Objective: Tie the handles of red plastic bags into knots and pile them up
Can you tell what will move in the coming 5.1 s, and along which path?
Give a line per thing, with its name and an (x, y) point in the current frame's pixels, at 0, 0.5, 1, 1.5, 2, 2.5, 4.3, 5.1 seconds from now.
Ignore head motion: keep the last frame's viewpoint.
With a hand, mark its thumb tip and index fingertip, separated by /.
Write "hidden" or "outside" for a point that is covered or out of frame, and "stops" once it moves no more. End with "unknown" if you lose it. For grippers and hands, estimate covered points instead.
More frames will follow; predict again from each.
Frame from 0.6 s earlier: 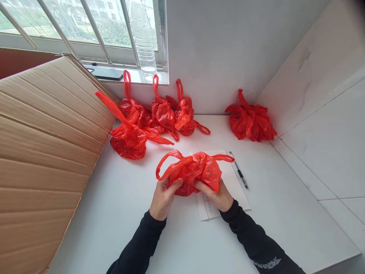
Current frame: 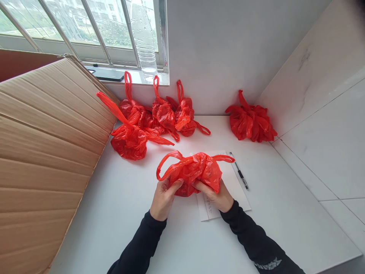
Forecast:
red plastic bag: (194, 174) (194, 173) (193, 173) (178, 137) (161, 143) stops
left hand: (183, 177)/(185, 169) (184, 178)/(185, 170) (182, 178)/(182, 167) (173, 176)/(166, 161) (172, 176)/(167, 162) (173, 176)/(168, 166) (150, 192)/(164, 179) (178, 168)/(180, 164)
right hand: (193, 181)/(194, 177) (193, 181)/(193, 174) (193, 178)/(192, 170) (173, 142)/(179, 137) (158, 143)/(160, 142) (161, 144)/(165, 143) (233, 131)/(235, 127) (243, 121)/(241, 113)

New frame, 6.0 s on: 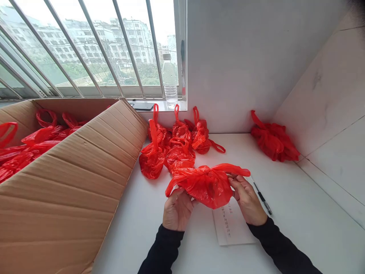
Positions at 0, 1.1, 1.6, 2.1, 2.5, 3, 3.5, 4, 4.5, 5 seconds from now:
red plastic bag: (208, 186) (197, 209) (202, 204) (201, 203) (197, 201) (198, 203) (199, 204) stops
left hand: (184, 186)/(186, 174) (186, 187)/(187, 192) (192, 189)/(193, 190) (194, 190)/(197, 183) (190, 187)/(190, 183) (192, 189)/(191, 188) (195, 190)/(195, 186) (196, 191)/(196, 188) (195, 191)/(197, 186) (194, 191)/(194, 189)
right hand: (230, 178)/(224, 172) (209, 176)/(205, 176) (204, 175)/(205, 181) (205, 175)/(206, 182) (203, 180)/(199, 180) (202, 190)/(200, 184) (201, 188)/(200, 176) (203, 187)/(199, 175) (202, 187)/(201, 177) (203, 187)/(200, 178)

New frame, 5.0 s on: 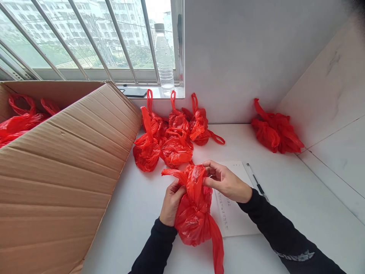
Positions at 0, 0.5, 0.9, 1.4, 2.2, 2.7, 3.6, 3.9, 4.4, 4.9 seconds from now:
red plastic bag: (193, 205) (193, 204) (197, 200) (199, 192) (193, 192) (194, 185) stops
left hand: (191, 185)/(191, 183) (191, 184)/(191, 183) (192, 184)/(191, 175) (193, 183)/(194, 175) (189, 181)/(187, 172) (188, 182)/(188, 170) (195, 187)/(185, 168) (193, 184)/(184, 169) (196, 188)/(185, 167) (194, 185)/(186, 170)
right hand: (200, 182)/(197, 172) (200, 180)/(196, 168) (199, 187)/(196, 180) (202, 181)/(198, 172) (203, 187)/(193, 178) (203, 179)/(197, 171) (206, 177)/(201, 176) (206, 180)/(202, 177) (208, 171)/(202, 169) (206, 177)/(200, 175)

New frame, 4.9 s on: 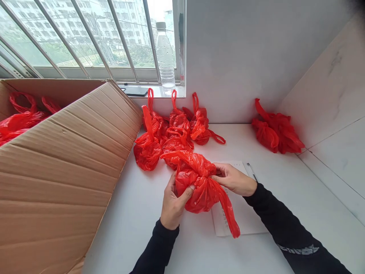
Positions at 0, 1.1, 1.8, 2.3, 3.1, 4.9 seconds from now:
red plastic bag: (196, 182) (205, 164) (197, 171) (199, 172) (188, 181) (189, 186)
left hand: (194, 184)/(186, 169) (182, 182)/(180, 165) (188, 182)/(178, 166) (187, 180)/(179, 167) (185, 185)/(182, 170) (177, 183)/(175, 173)
right hand: (207, 176)/(200, 174) (215, 161)/(210, 165) (218, 157)/(206, 161) (212, 172)/(208, 165) (212, 178)/(206, 161) (204, 189)/(206, 195)

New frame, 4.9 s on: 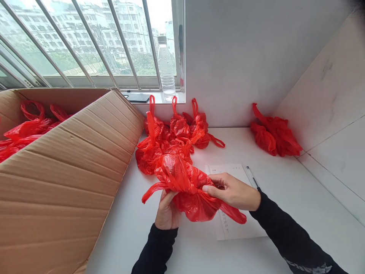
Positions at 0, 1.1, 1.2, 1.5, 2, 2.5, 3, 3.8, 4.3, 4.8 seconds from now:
red plastic bag: (189, 189) (208, 167) (208, 165) (207, 156) (205, 151) stops
red plastic bag: (265, 139) (265, 139) (265, 139) (265, 139) (265, 139) (265, 139) (262, 133) (212, 180) (197, 198) (204, 201)
left hand: (178, 186)/(176, 177) (195, 154)/(189, 146) (195, 156)/(187, 145) (204, 173)/(204, 159) (199, 178)/(203, 162) (189, 167)/(182, 154) (191, 188)/(194, 175) (200, 188)/(196, 171) (185, 187)/(189, 185) unknown
right hand: (204, 191)/(206, 198) (212, 171)/(206, 173) (210, 171)/(204, 172) (209, 173)/(203, 169) (219, 192)/(213, 173) (250, 159)/(246, 154) (256, 143)/(253, 137) (239, 174)/(233, 170) (212, 186)/(208, 180) (216, 186)/(212, 183)

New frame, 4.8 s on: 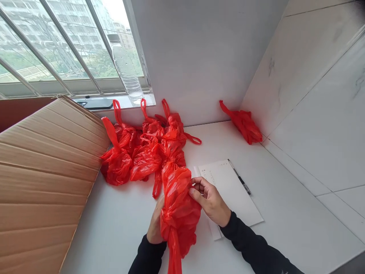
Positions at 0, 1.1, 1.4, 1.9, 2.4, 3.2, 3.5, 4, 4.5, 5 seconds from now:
right hand: (190, 190)/(188, 186) (197, 185)/(195, 185) (196, 191)/(192, 178) (191, 199)/(191, 179) (198, 186)/(193, 178) (192, 196)/(192, 187) (188, 207)/(186, 186) (189, 200)/(189, 191) (191, 195)/(194, 195) (191, 197)/(192, 193)

